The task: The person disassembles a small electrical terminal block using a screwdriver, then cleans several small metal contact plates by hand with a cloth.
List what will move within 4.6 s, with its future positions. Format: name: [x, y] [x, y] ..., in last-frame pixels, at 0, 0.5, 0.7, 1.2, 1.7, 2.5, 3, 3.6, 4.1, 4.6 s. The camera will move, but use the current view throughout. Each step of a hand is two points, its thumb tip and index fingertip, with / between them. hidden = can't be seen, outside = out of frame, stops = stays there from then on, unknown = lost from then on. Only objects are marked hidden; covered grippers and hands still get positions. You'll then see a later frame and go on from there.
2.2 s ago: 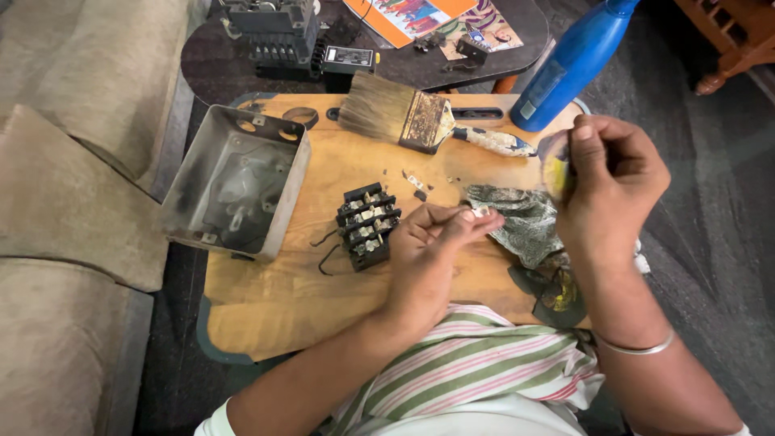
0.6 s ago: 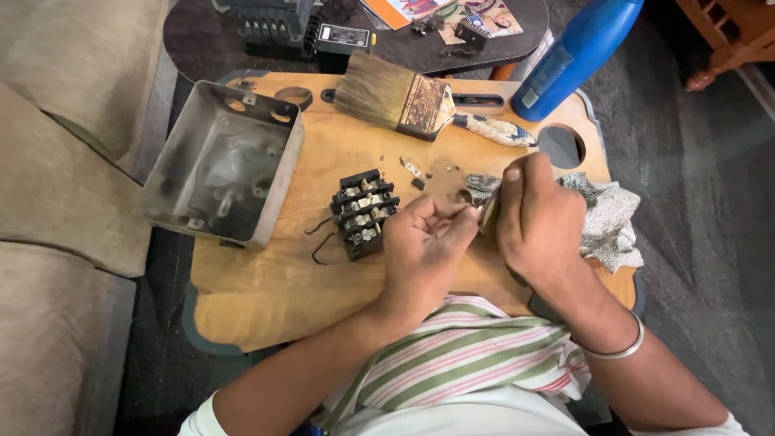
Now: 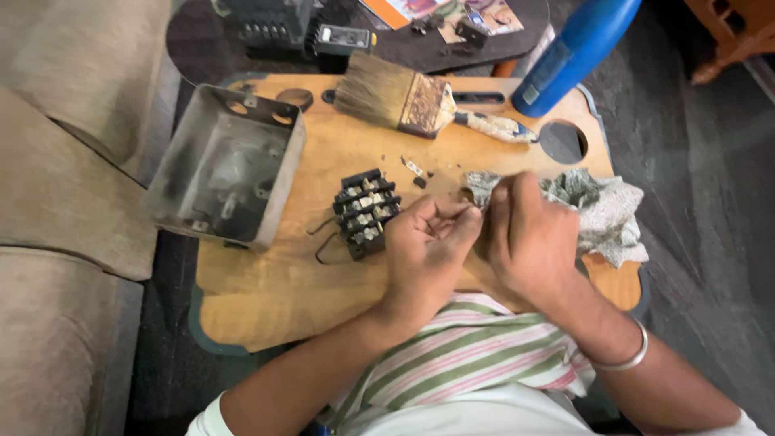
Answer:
abrasive disc with yellow label: [486, 230] [496, 219] [493, 220] [498, 219] [495, 222] [493, 236] [488, 245] [488, 247] [494, 234] [521, 246]
left hand: [475, 215]/[474, 210] [476, 213]/[474, 211] [475, 214]/[473, 213] [473, 217]/[474, 215] [479, 222]/[476, 222] [473, 212]/[469, 218] [481, 218]/[479, 218] [478, 223]/[477, 225] [480, 226]/[475, 232] [473, 217]/[474, 214]
right hand: [500, 189]/[507, 189] [505, 189]/[513, 189] [504, 192]/[513, 190] [514, 186]/[519, 187] [513, 184]/[518, 185] [517, 183]/[524, 186] [503, 202]/[514, 197] [512, 188]/[524, 185] [512, 196]/[517, 198] [525, 194]/[524, 202]

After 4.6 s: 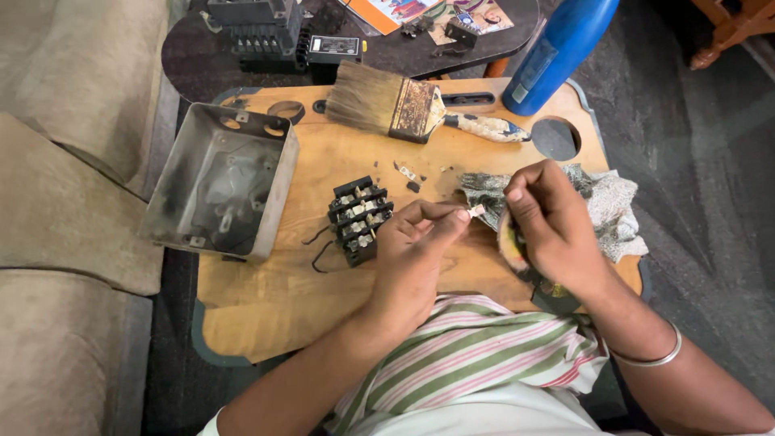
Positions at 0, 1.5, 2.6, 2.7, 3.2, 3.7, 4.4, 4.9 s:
abrasive disc with yellow label: [512, 241] [494, 232] [495, 229] [482, 247] [500, 230] [497, 235] stops
left hand: [461, 215]/[463, 211] [466, 219]/[465, 217] [470, 220]/[469, 219] [472, 214]/[469, 218] [472, 219]/[471, 220] [475, 220]/[473, 223] [476, 217]/[473, 219] [476, 224]/[473, 225]
right hand: [513, 188]/[514, 196] [505, 183]/[525, 196] [514, 179]/[531, 196] [499, 194]/[518, 211] [519, 181]/[536, 194] [510, 185]/[527, 201] stops

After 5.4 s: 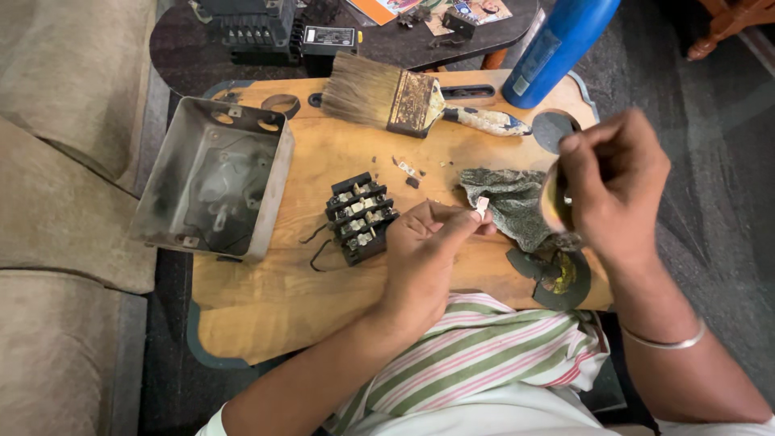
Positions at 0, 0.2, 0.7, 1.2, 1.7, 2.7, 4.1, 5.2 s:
small metal contact plate: [482, 206] [482, 205] [494, 225] [479, 210] [482, 212] [480, 214] [481, 205] [495, 210]
abrasive disc with yellow label: [557, 199] [521, 254] [529, 259] [544, 237] [504, 242] [502, 242] [495, 239] [524, 243]
left hand: [472, 217]/[476, 216] [471, 218]/[475, 213] [480, 225]/[488, 223] [477, 217]/[479, 212] [475, 220]/[480, 220] [474, 218]/[478, 216] [473, 215]/[477, 208] [487, 225]/[492, 220]
right hand: [579, 125]/[590, 145] [499, 233]/[503, 188] [503, 241]/[487, 209] [536, 211]/[528, 187] [504, 216]/[508, 210] [512, 200]/[514, 199] [503, 212]/[506, 210] [510, 201]/[507, 199]

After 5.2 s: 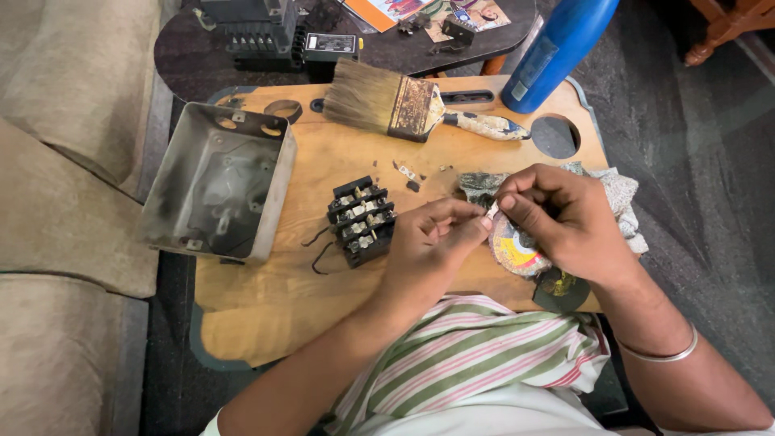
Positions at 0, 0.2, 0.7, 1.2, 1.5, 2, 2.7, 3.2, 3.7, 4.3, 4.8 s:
abrasive disc with yellow label: [521, 243] [521, 240] [510, 235] [497, 246] [500, 245] [494, 248] [504, 241] [498, 253] stops
left hand: [484, 226]/[489, 221] [482, 225]/[487, 225] [478, 217]/[486, 218] stops
right hand: [506, 202]/[504, 200] [507, 208]/[505, 204] [507, 198]/[512, 196] [497, 211]/[513, 219] [500, 207]/[516, 219] [494, 209]/[507, 217] [507, 200]/[519, 210] [501, 209]/[513, 222] [508, 199]/[520, 212] stops

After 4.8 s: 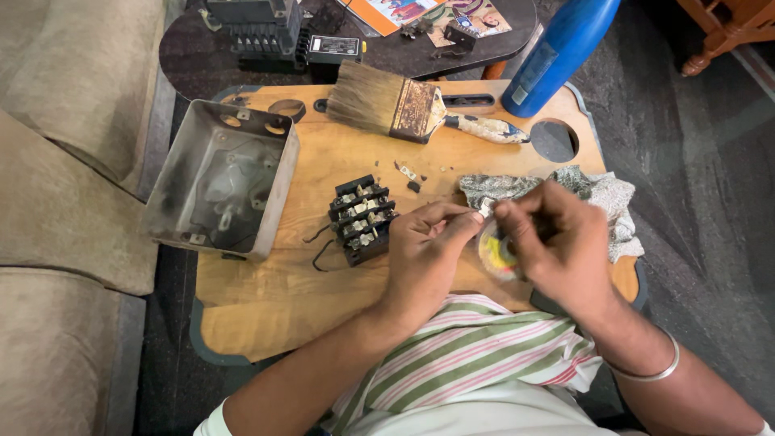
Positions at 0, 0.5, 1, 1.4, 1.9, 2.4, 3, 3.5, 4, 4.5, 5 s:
small metal contact plate: [486, 210] [484, 210] [486, 208] [487, 204] [487, 217] [482, 211] [476, 210] [475, 212] [480, 213] [477, 211] [504, 241]
abrasive disc with yellow label: [501, 249] [496, 254] [527, 225] [516, 252] [516, 258] [522, 243] [515, 244] [526, 246] [522, 245] [516, 245] [576, 183]
left hand: [475, 220]/[481, 217] [474, 221]/[481, 222] [478, 220]/[484, 221] [478, 220]/[487, 217] [486, 227]/[495, 222] [485, 221]/[491, 220] [480, 220]/[487, 221] [482, 220]/[486, 223] [484, 223]/[489, 224] [482, 221]/[487, 222] [510, 256]/[510, 253]
right hand: [505, 205]/[518, 217] [501, 207]/[514, 219] [540, 175]/[547, 189] [503, 235]/[501, 192] [505, 234]/[491, 207] [522, 208]/[524, 200] [516, 206]/[521, 203] [528, 203]/[533, 202] [522, 206]/[529, 206] [517, 205]/[525, 206] [598, 132]/[601, 144]

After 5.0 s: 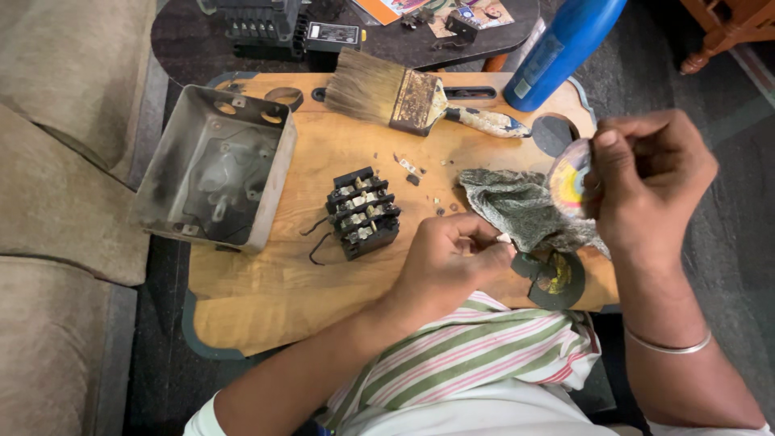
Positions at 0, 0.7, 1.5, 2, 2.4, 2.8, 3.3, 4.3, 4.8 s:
small metal contact plate: [504, 239] [501, 255] [514, 236] [487, 213] [482, 216] [473, 214] [476, 209] [476, 206] [470, 196]
abrasive disc with yellow label: [578, 179] [533, 279] [531, 265] [541, 239] [510, 214] [479, 200] [510, 207] hidden hidden
left hand: [510, 253]/[509, 250] [507, 275]/[505, 267] [507, 246]/[510, 246] [480, 221]/[481, 221] [481, 224]/[485, 222] [475, 223]/[476, 226] [471, 217]/[475, 217] [474, 221]/[475, 216] [470, 210]/[473, 206]
right hand: [602, 127]/[604, 139] [520, 269]/[503, 244] [518, 247]/[520, 230] [541, 214]/[526, 191] [504, 173]/[506, 180] [482, 162]/[481, 164] [518, 140]/[513, 175] [497, 131]/[497, 164] [500, 127]/[501, 160]

